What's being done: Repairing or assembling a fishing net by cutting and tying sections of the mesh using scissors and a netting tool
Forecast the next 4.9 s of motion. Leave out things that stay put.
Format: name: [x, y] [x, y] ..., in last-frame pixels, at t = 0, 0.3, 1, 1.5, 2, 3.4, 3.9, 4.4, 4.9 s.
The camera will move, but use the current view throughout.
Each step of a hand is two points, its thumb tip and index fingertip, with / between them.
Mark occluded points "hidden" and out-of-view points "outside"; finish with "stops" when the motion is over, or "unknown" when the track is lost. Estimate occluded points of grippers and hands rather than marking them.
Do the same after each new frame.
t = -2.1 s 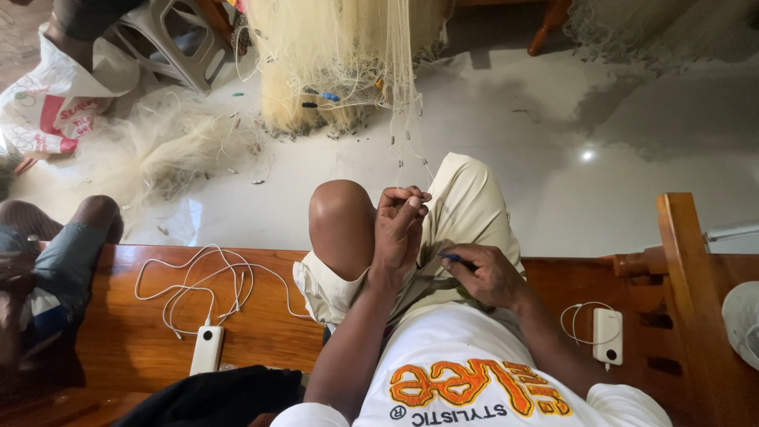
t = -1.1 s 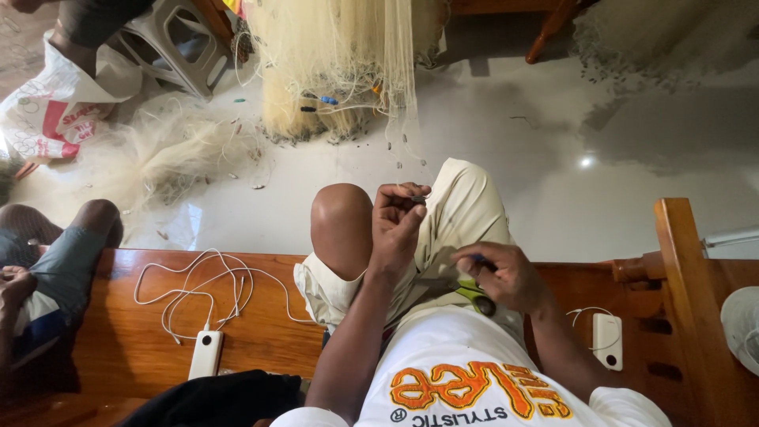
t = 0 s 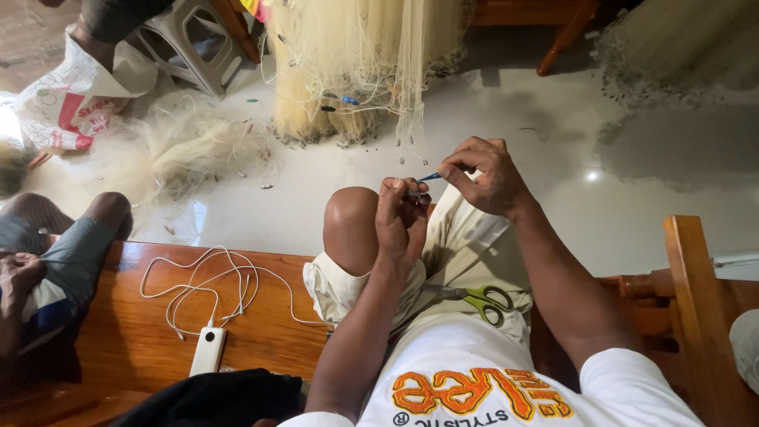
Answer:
blue netting needle: [435, 177] [436, 179] [409, 190] [475, 173] [536, 247] [485, 256] [458, 286] [458, 291] [474, 274]
pale fishing net with sinkers: [409, 101] [411, 102] [415, 99] [417, 96] [422, 98] [411, 112] [416, 117] [414, 115] [411, 111]
left hand: [399, 184]/[398, 189] [403, 185]/[401, 191] [417, 187]/[413, 186] [415, 167]/[420, 174] [427, 142]/[438, 149] [412, 199]/[397, 194] [421, 215]/[407, 205] [423, 218]/[410, 207] [416, 203]/[405, 192]
right hand: [438, 170]/[442, 174] [438, 173]/[442, 176] [411, 190]/[409, 182] [476, 179]/[473, 169] [542, 260]/[544, 243] [468, 259]/[464, 252] [443, 288]/[437, 282] [445, 290]/[436, 287] [455, 282]/[446, 268]

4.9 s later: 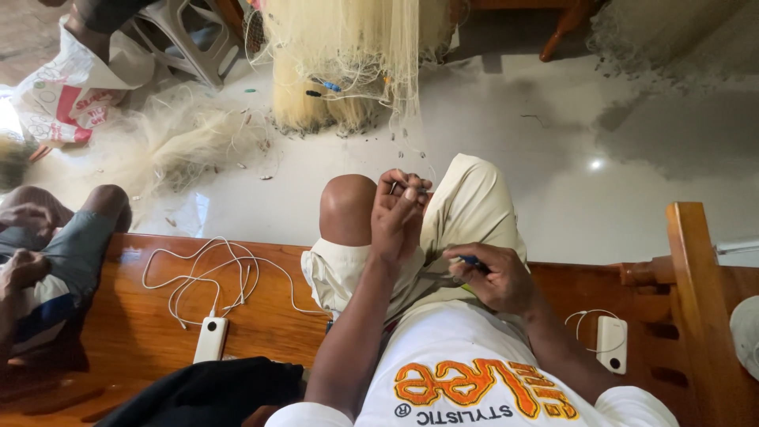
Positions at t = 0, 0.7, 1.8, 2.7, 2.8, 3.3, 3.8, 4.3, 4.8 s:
blue netting needle: [471, 261] [481, 245] [465, 186] [458, 232] [457, 238] [446, 205] [454, 219] [461, 220] [466, 253]
pale fishing net with sinkers: [406, 95] [415, 93] [427, 89] [417, 88] [414, 90] [411, 91] stops
left hand: [412, 190]/[401, 179] [422, 172]/[420, 161] [460, 208]/[443, 178] [454, 199]/[434, 172] [452, 195]/[430, 171] [443, 188]/[422, 173] [424, 180]/[420, 170] [414, 174]/[410, 166] [415, 177]/[411, 168]
right hand: [451, 268]/[443, 255] [464, 247]/[456, 241] [474, 186]/[473, 182] [465, 227]/[467, 218] [455, 247]/[455, 238] [450, 208]/[444, 203] [448, 216]/[445, 209] [444, 222]/[434, 213] [441, 244]/[428, 234]

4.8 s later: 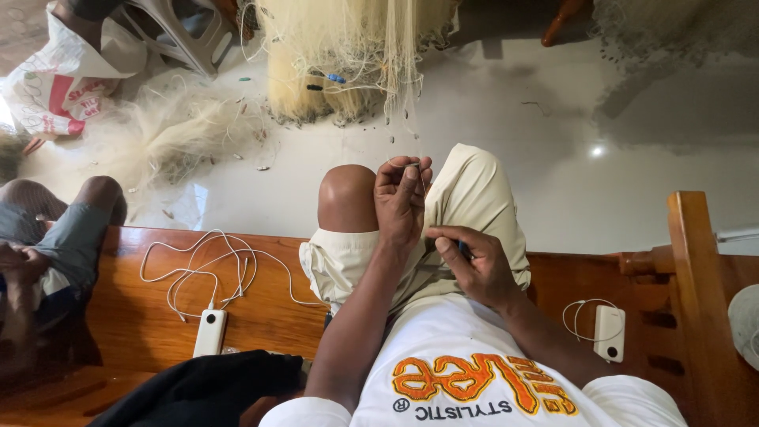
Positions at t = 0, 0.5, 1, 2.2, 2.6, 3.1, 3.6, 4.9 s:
blue netting needle: [463, 248] [458, 254] [512, 219] [447, 163] [440, 166] [434, 181] [469, 201] [446, 171]
pale fishing net with sinkers: [402, 83] [404, 84] [425, 86] [422, 88] [420, 87] [423, 86] [408, 87] [416, 86]
left hand: [411, 170]/[407, 161] [414, 171]/[405, 160] [444, 185]/[429, 176] [432, 175]/[426, 164] [437, 176]/[430, 163] [429, 164]/[423, 154] [416, 164]/[410, 160] [420, 176]/[411, 173]
right hand: [437, 239]/[424, 229] [435, 243]/[420, 231] [472, 208]/[458, 199] [453, 152]/[454, 152] [449, 153]/[453, 148] [432, 201]/[426, 191] [457, 208]/[446, 199] [457, 170]/[455, 166]

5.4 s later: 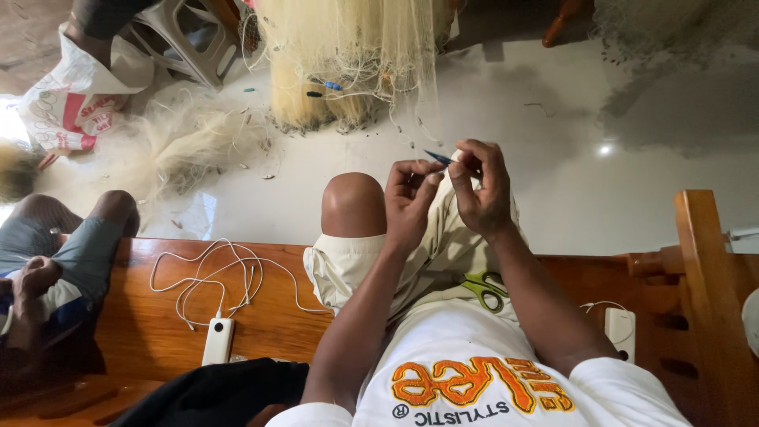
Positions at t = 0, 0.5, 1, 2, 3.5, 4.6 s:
blue netting needle: [441, 159] [531, 200] [493, 191] [444, 178] [452, 242] [492, 234]
left hand: [435, 175]/[424, 170] [416, 156]/[406, 157] [415, 165]/[398, 160] [417, 171]/[415, 171] [428, 189]/[414, 183] [428, 190]/[413, 185]
right hand: [456, 163]/[459, 143] [523, 225]/[531, 201] [446, 239]/[442, 238] [454, 179]/[446, 173] [441, 241]/[434, 236] [466, 228]/[456, 225]

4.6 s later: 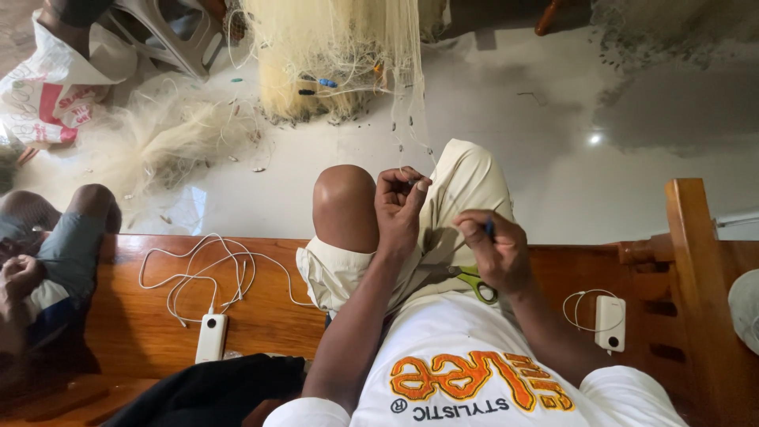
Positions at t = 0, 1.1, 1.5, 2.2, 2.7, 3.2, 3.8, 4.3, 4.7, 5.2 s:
blue netting needle: [490, 228] [458, 224] [465, 233] [425, 182] [427, 182] [461, 174] [510, 162] [481, 176] [468, 183] [447, 184]
pale fishing net with sinkers: [408, 88] [393, 80] [389, 87] [391, 90] [388, 91] [402, 80] [388, 88] [401, 92] stops
left hand: [424, 182]/[408, 178] [399, 160]/[395, 158] [398, 185]/[388, 175] [395, 180]/[391, 188] [391, 184]/[391, 184] [415, 165]/[410, 168] [397, 179]/[396, 179] [426, 190]/[415, 185] [420, 188]/[413, 184] [427, 192]/[415, 186]
right hand: [463, 221]/[452, 218] [438, 237]/[433, 214] [447, 247]/[439, 226] [437, 175]/[438, 172] [427, 174]/[428, 174] [416, 174]/[410, 161] [506, 168]/[504, 156] [454, 181]/[439, 175] [442, 188]/[431, 186] [432, 189]/[421, 179]

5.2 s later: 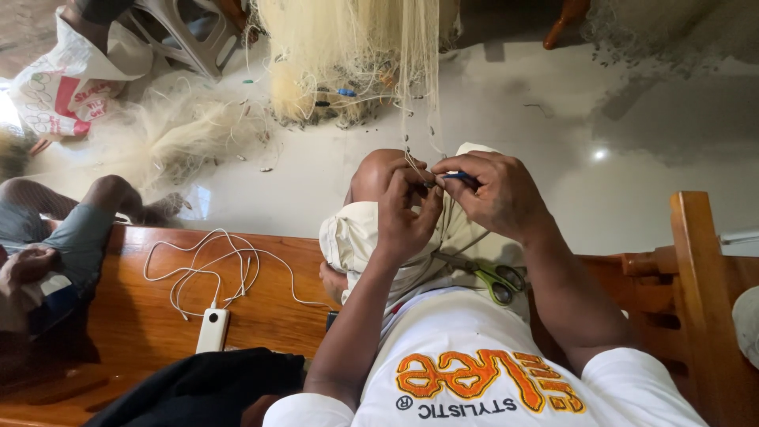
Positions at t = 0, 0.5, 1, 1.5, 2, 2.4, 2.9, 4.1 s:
blue netting needle: [458, 177] [465, 165] [443, 172] [440, 173] [448, 186] [454, 160] [442, 151] [464, 146]
left hand: [438, 184]/[426, 178] [434, 178]/[423, 168] [425, 179]/[417, 159] [428, 180]/[420, 163] [427, 181]/[419, 172] [428, 187]/[424, 181] stops
right hand: [443, 181]/[432, 171] [448, 172]/[444, 164] [454, 176]/[445, 162] [450, 174]/[442, 170] [452, 188]/[446, 185] [462, 170]/[451, 150] [447, 159]/[436, 156] [468, 156]/[452, 148]

